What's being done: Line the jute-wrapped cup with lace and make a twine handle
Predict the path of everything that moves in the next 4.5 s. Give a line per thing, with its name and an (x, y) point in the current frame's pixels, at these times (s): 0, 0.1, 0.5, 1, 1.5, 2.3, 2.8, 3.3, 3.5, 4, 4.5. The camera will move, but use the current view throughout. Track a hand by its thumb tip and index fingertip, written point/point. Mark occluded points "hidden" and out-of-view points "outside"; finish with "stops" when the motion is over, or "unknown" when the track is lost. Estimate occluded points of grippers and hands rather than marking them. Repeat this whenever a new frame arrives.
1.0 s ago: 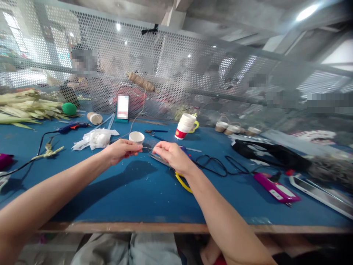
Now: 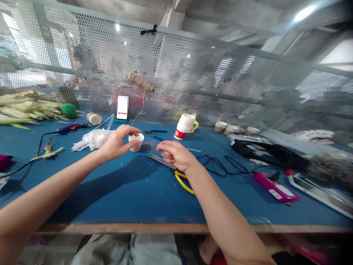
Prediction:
left hand: (139, 142)/(141, 139) (136, 141)/(143, 140) (142, 144)/(139, 148) (134, 143)/(143, 140) (142, 145)/(137, 151) (141, 144)/(137, 150) (136, 142)/(140, 142) (141, 145)/(138, 145) (138, 143)/(141, 137) (142, 147)/(136, 152) (136, 143)/(139, 144)

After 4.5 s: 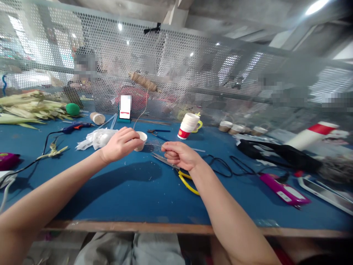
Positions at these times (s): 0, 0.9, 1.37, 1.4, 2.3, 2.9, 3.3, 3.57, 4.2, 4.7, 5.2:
left hand: (140, 142)/(142, 144) (140, 141)/(144, 137) (141, 143)/(141, 145) (141, 142)/(141, 145) (138, 143)/(142, 143) (143, 148)/(137, 149) (142, 145)/(141, 141) (140, 141)/(141, 143) (147, 151)/(148, 152) (155, 153)/(150, 157) (159, 152)/(154, 156)
right hand: (162, 147)/(165, 150) (165, 143)/(168, 147) (163, 144)/(166, 148) (163, 144)/(166, 148) (163, 146)/(166, 150) (164, 144)/(165, 150) (166, 142)/(166, 148) (165, 143)/(166, 148) (156, 151)/(157, 156) (156, 144)/(154, 144) (154, 146)/(153, 150)

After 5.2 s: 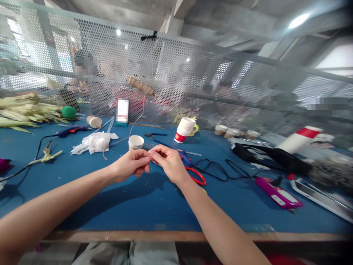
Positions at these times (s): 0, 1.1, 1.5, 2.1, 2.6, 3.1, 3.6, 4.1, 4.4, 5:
thin metal wire: (151, 155) (152, 157) (153, 157) (154, 151) (156, 150) (156, 150) (158, 149) stops
left hand: (155, 157)/(151, 161) (155, 159)/(149, 165) (156, 160)/(152, 166) (152, 161)/(146, 167) (151, 161)/(150, 165) (153, 163)/(151, 168) (155, 164)/(151, 169) (151, 161)/(148, 166) (151, 164)/(150, 168) (154, 170)/(151, 171)
right hand: (150, 151)/(150, 154) (153, 148)/(154, 152) (156, 145)/(157, 150) (150, 150)/(152, 154) (153, 147)/(155, 151) (151, 150)/(152, 154) (150, 150)/(152, 155) (151, 150)/(153, 153) (153, 148)/(154, 152) (157, 146)/(157, 149)

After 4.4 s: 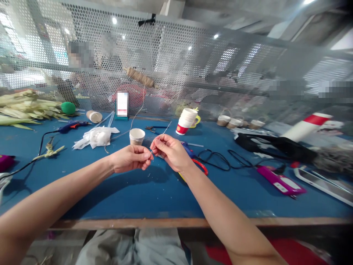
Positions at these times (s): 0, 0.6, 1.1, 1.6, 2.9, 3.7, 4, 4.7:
thin metal wire: (160, 138) (161, 139) (158, 147) (157, 149) (148, 158) (147, 156) (149, 157) (150, 157)
left hand: (152, 155)/(152, 159) (155, 161)/(152, 162) (157, 158)/(155, 164) (158, 160)/(155, 165) (157, 153)/(153, 159) (156, 150)/(153, 156) (155, 155)/(152, 160) (154, 157)/(151, 163)
right hand: (154, 140)/(155, 143) (158, 137)/(159, 141) (155, 139)/(156, 144) (157, 137)/(158, 141) (156, 137)/(155, 141) (158, 135)/(159, 139) stops

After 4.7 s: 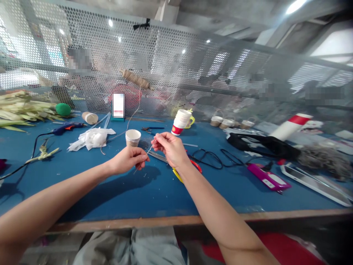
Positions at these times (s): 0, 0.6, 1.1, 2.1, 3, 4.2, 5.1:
thin metal wire: (146, 157) (146, 156) (143, 149) (139, 142) (139, 144) (139, 147) (139, 148)
blue hot glue gun: (185, 150) (185, 150) (185, 150) (187, 129) (181, 138) stops
left hand: (149, 157)/(147, 163) (152, 158)/(149, 160) (145, 148)/(147, 153) (145, 142)/(143, 144) (145, 143)/(145, 146) stops
right hand: (155, 134)/(156, 139) (155, 133)/(157, 139) (188, 115)/(180, 121) (176, 133)/(175, 138) (172, 142)/(173, 149) (171, 144)/(172, 147) (171, 142)/(173, 150)

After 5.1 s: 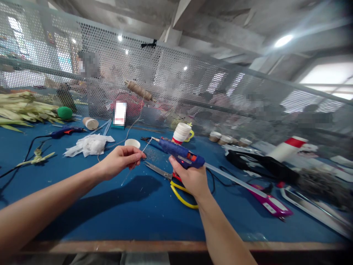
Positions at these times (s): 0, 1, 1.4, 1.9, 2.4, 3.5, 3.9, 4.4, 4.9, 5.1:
thin metal wire: (137, 160) (136, 160) (136, 160) (136, 160) (134, 153) (128, 137) (127, 137) (132, 140) (152, 148) (152, 153)
blue hot glue gun: (180, 153) (182, 153) (182, 153) (182, 151) (187, 146) (167, 155) stops
left hand: (144, 155)/(144, 158) (142, 155)/(144, 159) (143, 154)/(144, 159) (141, 155)/(143, 159) (140, 150)/(141, 153) (132, 137)/(132, 140) (130, 135)/(131, 138) (137, 141)/(135, 146) (129, 150)/(131, 145) (130, 148)/(131, 148)
right hand: (170, 157)/(172, 164) (170, 157)/(171, 164) (171, 157)/(170, 161) (171, 157)/(169, 161) (176, 152)/(173, 154) (166, 146)/(168, 148) (151, 145)/(151, 143) (139, 137)/(135, 142) (152, 140)/(150, 143) (152, 144)/(150, 147)

